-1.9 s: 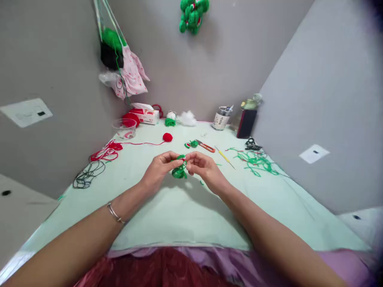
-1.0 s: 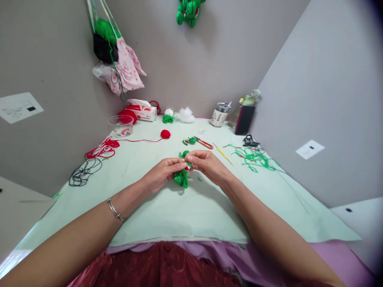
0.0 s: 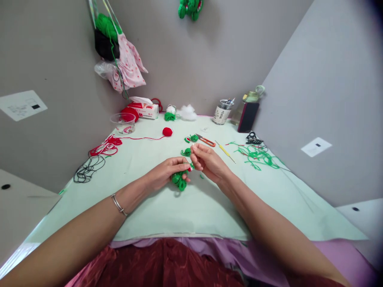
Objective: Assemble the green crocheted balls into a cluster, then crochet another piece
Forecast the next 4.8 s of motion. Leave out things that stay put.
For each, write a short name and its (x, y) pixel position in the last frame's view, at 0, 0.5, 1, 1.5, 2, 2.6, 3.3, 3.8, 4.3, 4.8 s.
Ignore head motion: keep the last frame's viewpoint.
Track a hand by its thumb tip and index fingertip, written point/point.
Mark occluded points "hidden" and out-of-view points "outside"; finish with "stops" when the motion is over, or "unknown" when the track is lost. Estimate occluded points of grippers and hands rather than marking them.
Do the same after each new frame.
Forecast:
cluster of green crocheted balls: (180, 179) (178, 166) (171, 157) (172, 159) (173, 164) (174, 164) (175, 168) (176, 172) stops
metal yarn needle: hidden (200, 143) (186, 153) (186, 155) hidden hidden hidden hidden (197, 156) (199, 148)
left hand: (193, 166)/(190, 171) (189, 160)/(187, 159) (182, 153)/(181, 150) (183, 156)/(182, 153) (185, 158)/(183, 157) (186, 157)/(183, 157) (187, 161)/(184, 166) (189, 164)/(187, 168) (190, 167)/(189, 170) (189, 165)/(187, 165)
right hand: (194, 144)/(196, 151) (200, 143)/(199, 146) (192, 154)/(187, 157) (192, 157)/(186, 162) (187, 159)/(187, 162) (188, 158)/(188, 162) (188, 155)/(184, 157) (192, 151)/(192, 154) (194, 148)/(196, 151) (198, 141)/(202, 146)

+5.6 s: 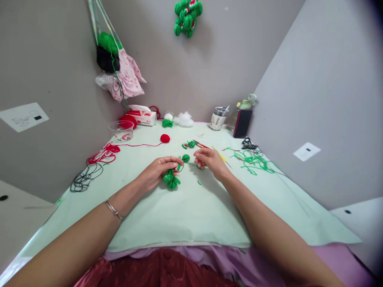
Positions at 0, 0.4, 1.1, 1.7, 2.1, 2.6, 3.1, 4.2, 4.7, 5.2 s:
cluster of green crocheted balls: (171, 179) (174, 177) (175, 175) (176, 176) (175, 176) (176, 176) (182, 181) (149, 148) (153, 153) (152, 153)
orange thread snips: (202, 146) (204, 148) (206, 144) (187, 163) (187, 163) (202, 150) (205, 156) stops
green crocheted ball: (191, 144) (191, 144) (191, 144) (191, 144) (191, 144) (191, 144) (191, 144) (191, 144) (191, 144) (162, 162)
left hand: (181, 165)/(183, 165) (181, 166)/(184, 164) (179, 167)/(182, 155) (180, 166)/(181, 152) (180, 167)/(182, 152) (180, 165)/(179, 152) (186, 175)/(188, 156) (149, 141)/(144, 137) (152, 143)/(149, 139) (152, 142)/(150, 138)
right hand: (194, 155)/(193, 158) (211, 150)/(208, 149) (209, 143)/(204, 150) (188, 163)/(187, 170) (187, 163)/(187, 169) (201, 150)/(203, 154) (184, 162)/(186, 168) unknown

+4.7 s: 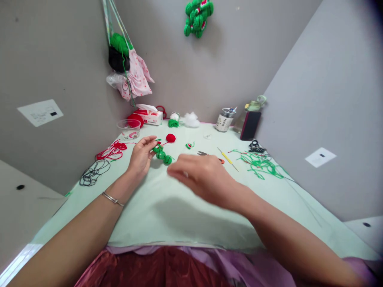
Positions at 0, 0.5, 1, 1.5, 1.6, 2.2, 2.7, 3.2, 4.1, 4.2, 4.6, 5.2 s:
cluster of green crocheted balls: (159, 151) (159, 152) (147, 161) stops
green crocheted ball: (168, 160) (168, 161) hidden hidden hidden hidden (176, 173) (176, 173) hidden hidden hidden hidden
left hand: (158, 142)/(156, 138) (159, 141)/(157, 137) (189, 158)/(186, 165) (182, 154)/(187, 156) (182, 154)/(187, 157) (185, 160)/(191, 162) (186, 159)/(188, 162) (184, 158)/(183, 165) (182, 162)/(190, 154) (182, 163)/(190, 154) (182, 163)/(191, 161) (183, 164)/(190, 157)
right hand: (178, 182)/(175, 184) (178, 157)/(174, 160) (191, 157)/(192, 162) (193, 160)/(192, 166) (198, 164)/(196, 169) (195, 154)/(196, 151) (190, 156)/(191, 158) (192, 160)/(185, 161) (189, 161)/(183, 162) stops

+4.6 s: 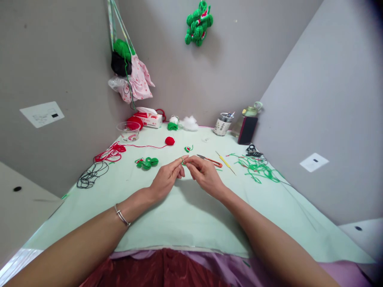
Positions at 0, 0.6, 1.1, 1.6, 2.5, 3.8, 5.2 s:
left hand: (182, 166)/(190, 164) (182, 167)/(189, 160) (181, 166)/(187, 159) (182, 169)/(186, 161) (180, 170)/(187, 163) (180, 163)/(180, 168) (182, 162)/(178, 167)
right hand: (188, 165)/(183, 167) (188, 166)/(183, 168) (186, 165)/(184, 169) (186, 164)/(185, 169) (188, 162)/(188, 167) (186, 167)/(183, 169) (240, 129)/(253, 125)

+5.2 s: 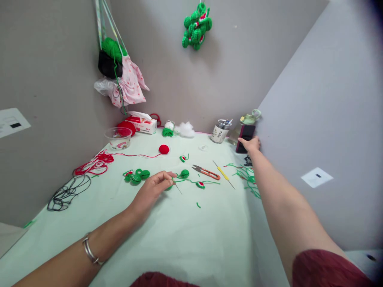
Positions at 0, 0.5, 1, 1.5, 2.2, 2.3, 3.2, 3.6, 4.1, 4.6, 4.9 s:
cluster of green crocheted balls: (136, 176) (136, 176) (136, 176) (136, 176) (136, 176) (136, 176) (136, 176) (136, 176) (136, 176) (171, 182) (176, 185)
green crocheted ball: (169, 187) (165, 193) (167, 193) (171, 194) (182, 210) (186, 206) (182, 191) (187, 202) (195, 218) (181, 208) (180, 206)
metal yarn needle: (178, 187) (177, 190) (177, 186) (180, 184) (194, 175) (194, 175) (187, 182) (194, 179) hidden hidden hidden
left hand: (174, 180)/(170, 186) (174, 182)/(171, 188) (174, 185)/(172, 190) (171, 180)/(170, 187) (182, 190)/(179, 195) (180, 188)/(178, 192) (183, 191)/(185, 180) (188, 208)/(191, 194) (151, 176)/(152, 168) (169, 174)/(171, 171) (178, 181)/(177, 177)
right hand: (238, 138)/(250, 135) (179, 183)/(180, 184) (181, 190)/(176, 190) (182, 187)/(182, 192) (192, 177)/(194, 180) (193, 177)/(195, 179) (188, 182)/(190, 184) (198, 176)/(198, 178) (199, 173)/(199, 177) (190, 181)/(182, 180) (174, 199)/(180, 199)

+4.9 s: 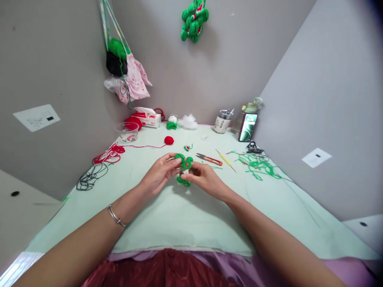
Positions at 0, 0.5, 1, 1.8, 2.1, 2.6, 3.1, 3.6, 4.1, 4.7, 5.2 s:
cluster of green crocheted balls: (182, 166) (184, 174) (190, 172) (190, 173) (187, 173) stops
green crocheted ball: (186, 182) (184, 191) (189, 189) (190, 187) (184, 184) (184, 183) (184, 184) (186, 183) (190, 181) stops
left hand: (183, 159)/(182, 158) (190, 170)/(189, 166) (191, 176)/(186, 170) (190, 174)/(195, 172) (187, 169)/(192, 169) (186, 169)/(191, 168) (186, 169)/(189, 170) stops
right hand: (181, 175)/(186, 177) (191, 160)/(194, 169) (196, 156)/(200, 165) (200, 154)/(195, 158) (200, 155)/(198, 155) (191, 165)/(191, 165) (189, 165)/(190, 168) stops

